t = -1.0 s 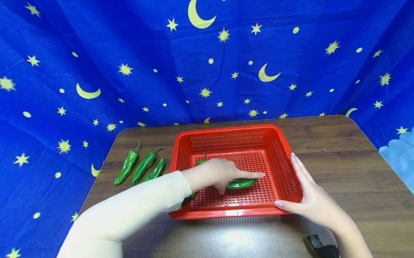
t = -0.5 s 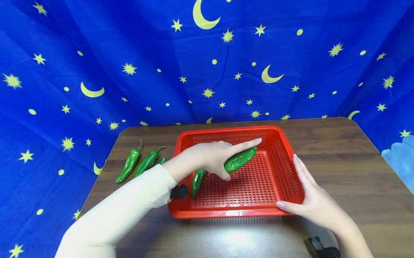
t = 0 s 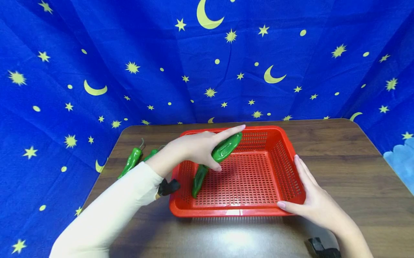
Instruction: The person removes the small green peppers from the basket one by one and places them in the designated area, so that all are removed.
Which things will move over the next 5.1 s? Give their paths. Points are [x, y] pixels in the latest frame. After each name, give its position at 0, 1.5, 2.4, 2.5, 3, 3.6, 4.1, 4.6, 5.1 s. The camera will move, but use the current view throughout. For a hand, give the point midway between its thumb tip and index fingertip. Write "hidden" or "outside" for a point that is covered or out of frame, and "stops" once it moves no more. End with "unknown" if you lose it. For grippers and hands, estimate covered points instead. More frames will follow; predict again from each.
green pepper: [224, 149] [151, 171] [165, 192] [165, 191] [159, 194] stops
left hand: [231, 149] [153, 164] [169, 186] [168, 185] [156, 174] [195, 158] [209, 163] [210, 169] [212, 174]

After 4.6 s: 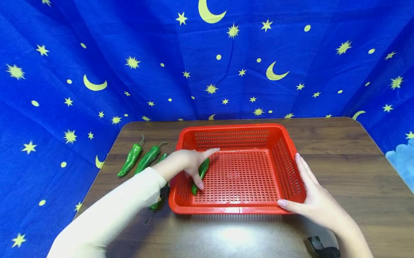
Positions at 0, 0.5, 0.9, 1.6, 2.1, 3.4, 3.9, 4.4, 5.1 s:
green pepper: [201, 174] [205, 176] [208, 177] [213, 174] [213, 165] [128, 180] [127, 191] [131, 193] [132, 194]
left hand: [210, 167] [212, 172] [213, 173] [217, 173] [218, 160] [128, 174] [126, 184] [132, 186] [132, 186]

